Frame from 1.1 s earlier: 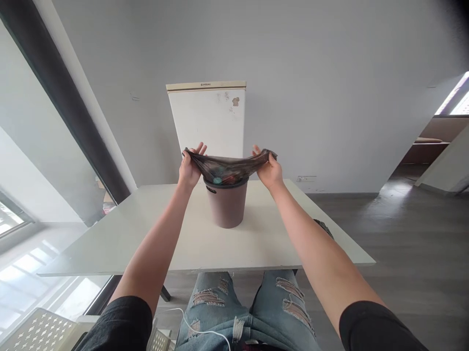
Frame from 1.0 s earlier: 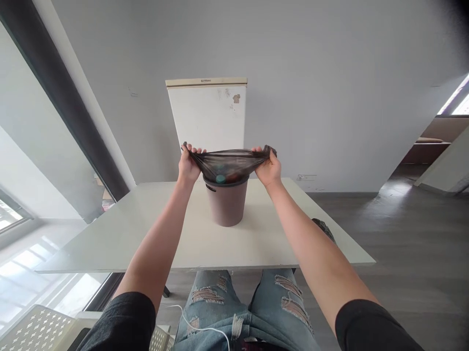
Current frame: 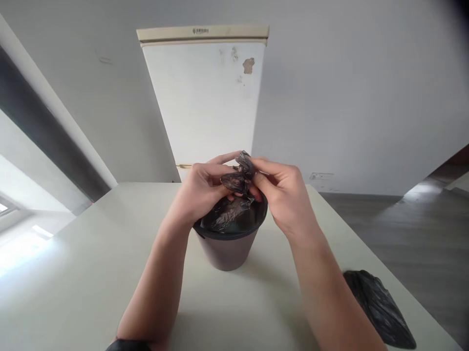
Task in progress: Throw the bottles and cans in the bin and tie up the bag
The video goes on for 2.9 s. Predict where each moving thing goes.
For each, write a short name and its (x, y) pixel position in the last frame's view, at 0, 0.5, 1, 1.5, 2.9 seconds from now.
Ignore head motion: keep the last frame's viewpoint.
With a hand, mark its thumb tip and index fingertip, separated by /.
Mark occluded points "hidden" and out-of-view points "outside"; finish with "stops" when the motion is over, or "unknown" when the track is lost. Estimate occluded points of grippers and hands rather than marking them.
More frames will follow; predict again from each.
left hand: (247, 188)/(246, 189) (241, 176)/(242, 176) (236, 166)/(234, 165) (243, 169)/(237, 173) (209, 169)/(211, 171)
right hand: (247, 169)/(241, 165) (237, 181)/(256, 180) (257, 175)/(266, 173) (234, 182)/(251, 177) (253, 186)/(266, 202)

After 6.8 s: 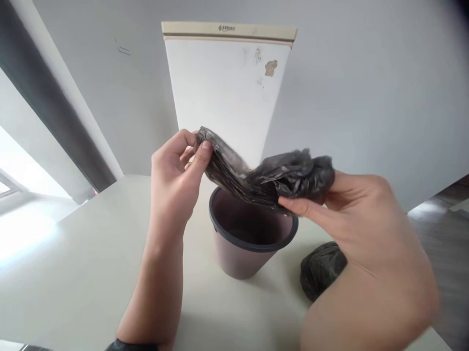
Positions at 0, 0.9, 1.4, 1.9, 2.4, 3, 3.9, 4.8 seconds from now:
empty black trash bag: (264, 180) (264, 182) (259, 187) (266, 195) (251, 176) (266, 177) (261, 185) (211, 172)
left hand: (220, 139)/(207, 162) (251, 147)/(236, 159) (238, 149)/(221, 146) (274, 187)/(261, 177) (224, 150)/(215, 168) (244, 175)/(244, 170) (239, 173)/(239, 191) (142, 135)/(120, 160)

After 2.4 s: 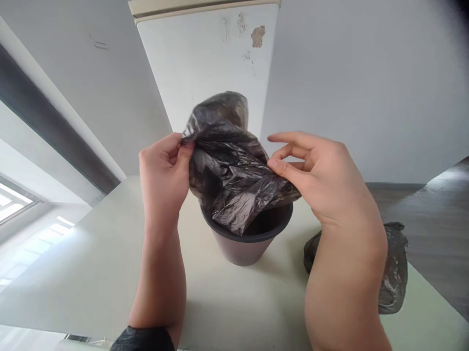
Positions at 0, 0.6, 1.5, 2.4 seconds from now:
empty black trash bag: (233, 166) (248, 165) (243, 174) (186, 167)
left hand: (198, 141)/(194, 162) (217, 166)/(218, 161) (215, 164)/(218, 184) (101, 136)/(79, 166)
right hand: (265, 164)/(263, 153) (273, 141)/(273, 150) (279, 141)/(280, 146) (301, 151)/(305, 134)

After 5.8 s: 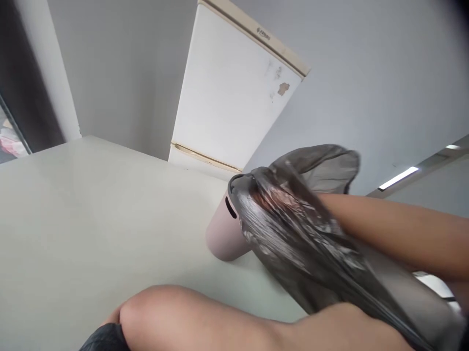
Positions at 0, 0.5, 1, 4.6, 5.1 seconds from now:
filled black trash bag: (315, 266) (315, 266) (315, 266) (315, 266) (300, 262)
empty black trash bag: hidden (276, 230) (291, 225) (298, 200) (298, 200)

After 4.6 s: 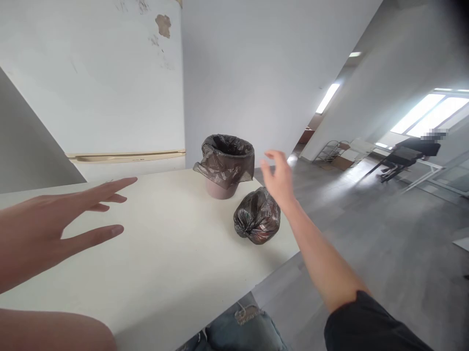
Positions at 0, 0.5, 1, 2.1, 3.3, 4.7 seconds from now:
filled black trash bag: (257, 216) (245, 220) (201, 211) (178, 205) (177, 207) (180, 205)
right hand: (263, 161)/(262, 154) (251, 219)/(248, 216) (194, 232)/(181, 236) (207, 209)/(208, 204) (208, 212)/(209, 209) (203, 232)/(198, 237)

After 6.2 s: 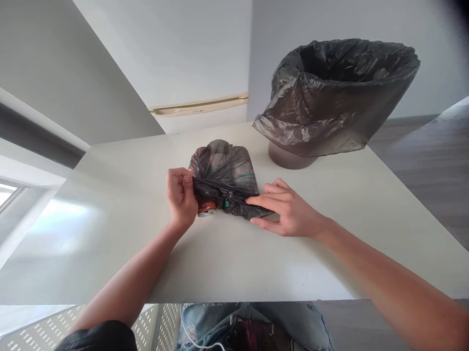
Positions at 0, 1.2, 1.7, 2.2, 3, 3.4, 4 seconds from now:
filled black trash bag: (224, 177) (220, 182) (224, 183) (216, 184) (226, 188) (229, 185) (219, 181)
left hand: (189, 176)/(191, 178) (172, 159)/(181, 169) (205, 180)/(205, 171) unknown
right hand: (253, 218)/(251, 207) (257, 229)/(273, 226) (261, 218)/(271, 223) (262, 225)/(280, 224) (254, 210)/(243, 198) (264, 199)/(267, 200) (259, 209)/(248, 201)

